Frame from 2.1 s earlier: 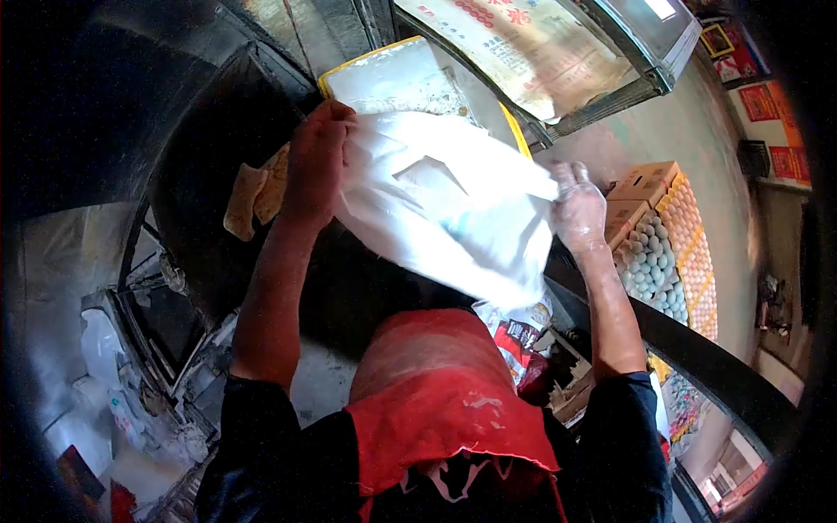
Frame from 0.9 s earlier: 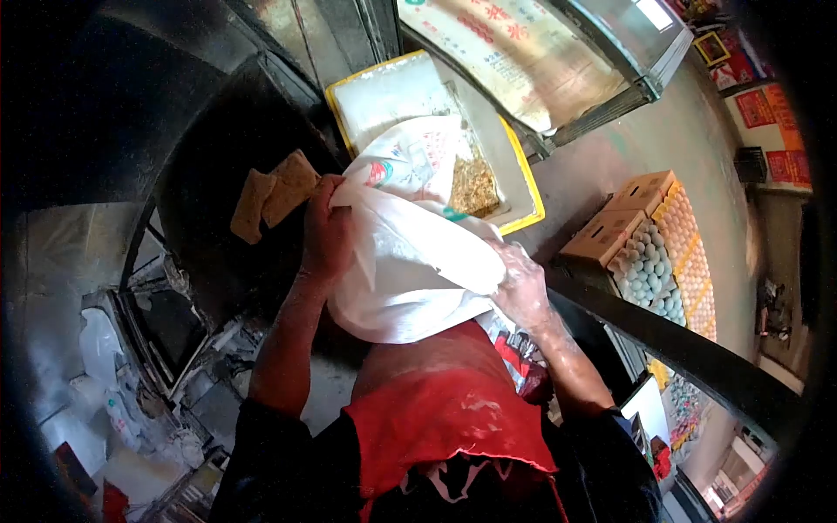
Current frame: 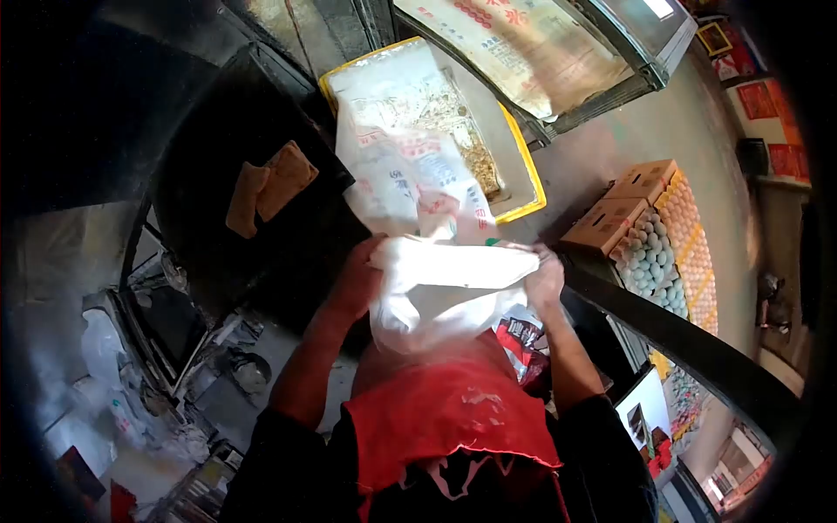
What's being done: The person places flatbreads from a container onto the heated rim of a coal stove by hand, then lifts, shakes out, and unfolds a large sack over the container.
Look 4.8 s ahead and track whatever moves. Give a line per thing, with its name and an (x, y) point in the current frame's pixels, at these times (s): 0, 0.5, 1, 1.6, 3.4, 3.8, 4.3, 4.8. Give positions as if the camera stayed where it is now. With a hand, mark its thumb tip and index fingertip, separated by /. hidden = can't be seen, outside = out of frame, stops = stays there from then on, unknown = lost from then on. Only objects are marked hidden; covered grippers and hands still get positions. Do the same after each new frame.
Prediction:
white printed flour sack: (432, 242) (429, 240) (443, 242) (444, 242) (468, 240) (472, 248) (485, 251) (467, 191)
left hand: (387, 261)/(395, 245) (348, 209)/(348, 207) (375, 294)/(378, 278) (394, 287)/(383, 253) (424, 212)/(439, 206) (428, 243)/(427, 193) (449, 241)/(455, 203) (374, 138)/(406, 125)
right hand: (533, 264)/(533, 250) (490, 304)/(489, 278) (519, 265)/(520, 260) (536, 248)/(537, 238) (520, 238)/(515, 228) (521, 199)/(500, 197) (532, 159)/(515, 152) (491, 241)/(478, 229)

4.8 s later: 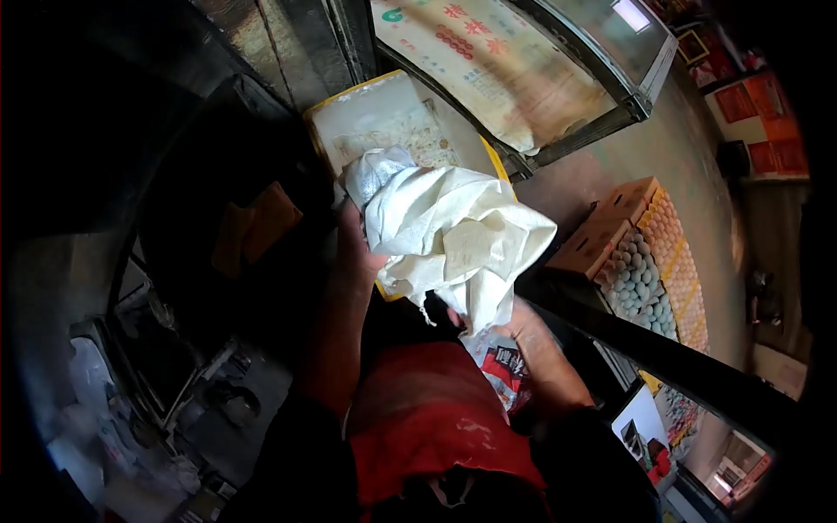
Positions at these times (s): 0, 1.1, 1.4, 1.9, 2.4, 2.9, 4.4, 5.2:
white printed flour sack: (451, 235) (495, 233) (471, 240) (476, 272) (448, 256) (450, 234) (491, 258) (497, 377)
left hand: (358, 186)/(390, 170) (411, 176)/(427, 189) (390, 247)/(387, 223) (380, 271)/(404, 263) (398, 262)/(396, 240) (474, 305)/(475, 290) (389, 285)/(389, 262) (407, 301)/(400, 294)
right hand: (476, 283)/(463, 271) (587, 225)/(581, 218) (563, 230)/(545, 225) (547, 228)/(517, 221) (499, 266)/(507, 221) (437, 226)/(442, 215) (589, 240)/(578, 231) (568, 411)/(575, 396)

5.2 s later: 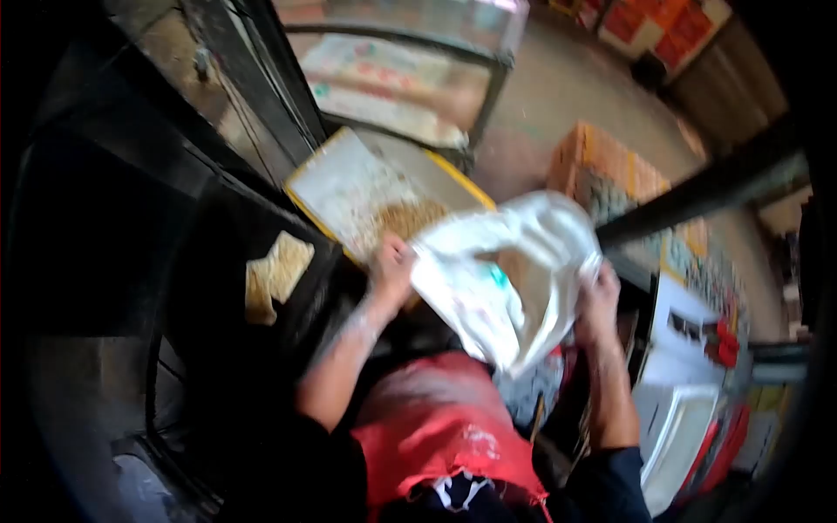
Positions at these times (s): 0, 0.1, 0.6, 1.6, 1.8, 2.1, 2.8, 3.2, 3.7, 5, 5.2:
white printed flour sack: (507, 277) (495, 294) (480, 410) (391, 465) (403, 492) (401, 509) (403, 499) (408, 512) outside (442, 463) (440, 458)
left hand: (415, 259)/(408, 256) (383, 264)/(377, 264) (433, 423)/(429, 387) (379, 466)/(379, 459) outside/(390, 516) (374, 478)/(362, 456) (365, 463)/(374, 459) (342, 485)/(342, 486) (338, 477)/(363, 453) (225, 468)/(230, 442) (331, 446)/(331, 443)
right hand: (579, 273)/(577, 261) (600, 287)/(598, 280) (549, 400)/(539, 393) (435, 493)/(440, 492) (458, 499)/(460, 498) outside (465, 505)/(467, 502) (472, 515)/(473, 511) outside outside (457, 482)/(464, 472)

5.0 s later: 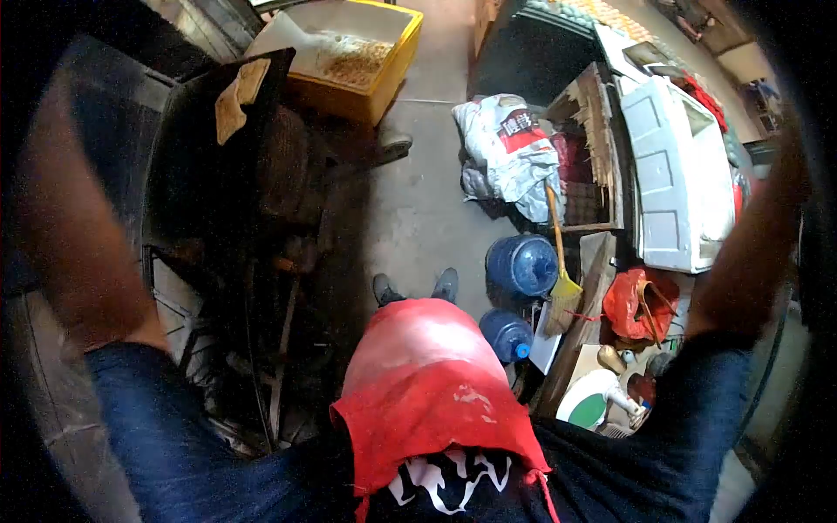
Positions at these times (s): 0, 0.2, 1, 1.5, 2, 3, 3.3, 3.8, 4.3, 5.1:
white printed flour sack: (455, 194) (453, 206) (440, 237) (459, 200) (472, 258) (452, 222) (434, 233) (420, 265) (407, 214) (409, 198)
left hand: (178, 49)/(193, 36) (329, 245)/(330, 247) (387, 275)/(381, 271) (461, 208)/(467, 199) (294, 229)/(298, 233) (268, 252)/(270, 248) (271, 268)/(275, 263) (266, 270)/(267, 268) (360, 223)/(357, 210) (298, 187)/(288, 172)
right hand: (557, 41)/(565, 20) (488, 233)/(490, 224) (522, 229)/(509, 215) (508, 256)/(525, 218) (593, 273)/(600, 247) (597, 217)/(585, 217) (576, 230)/(569, 237) (584, 237)/(579, 246) (551, 218)/(576, 185) (537, 162)/(522, 153)

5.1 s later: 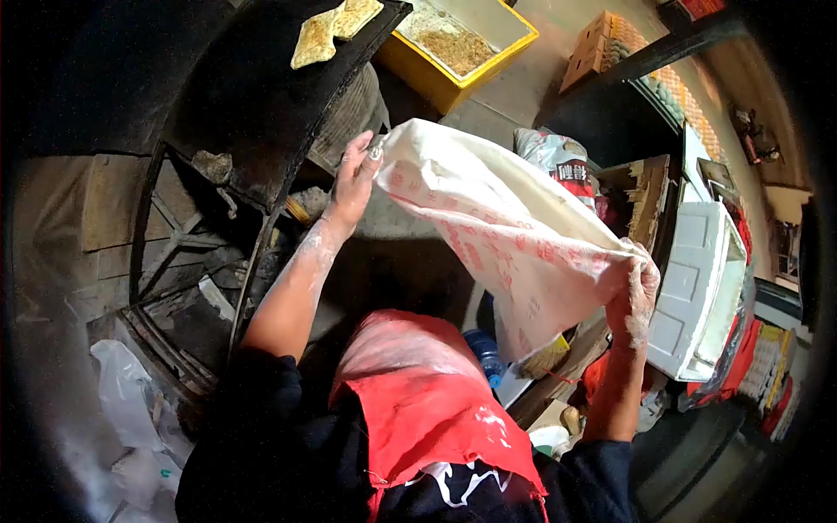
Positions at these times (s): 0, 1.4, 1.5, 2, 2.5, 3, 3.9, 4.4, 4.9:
white printed flour sack: (510, 235) (549, 227) (546, 230) (555, 260) (459, 124) (498, 174) (609, 151) (575, 216) (577, 215)
left hand: (391, 164)/(374, 137) (402, 195)/(405, 190) (404, 186)/(401, 193) (570, 211)/(577, 189) unknown
right hand: (632, 261)/(621, 244) (686, 255)/(674, 252) (686, 247)/(675, 240) (640, 193)/(636, 175) (604, 272)/(604, 256) (676, 267)/(665, 237) (708, 234)/(700, 221) (673, 249)/(671, 239) (670, 238)/(668, 225)

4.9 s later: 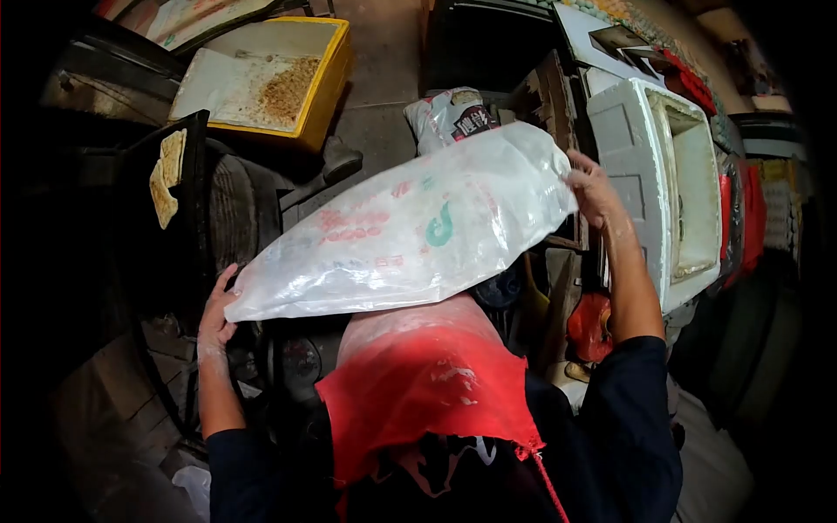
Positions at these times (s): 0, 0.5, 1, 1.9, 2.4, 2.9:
white printed flour sack: (412, 233) (406, 242) (399, 226) (393, 244) (389, 242) (394, 238)
left hand: (239, 291)/(240, 269) (224, 291)/(229, 274) (220, 301)/(226, 282) (220, 300)/(224, 285) (224, 299)/(226, 282) (226, 308)/(229, 293)
right hand: (565, 175)/(563, 153) (560, 179)/(558, 176) (540, 209)/(535, 199) (521, 237)/(513, 233) (518, 235)/(514, 239) (564, 182)/(549, 177)

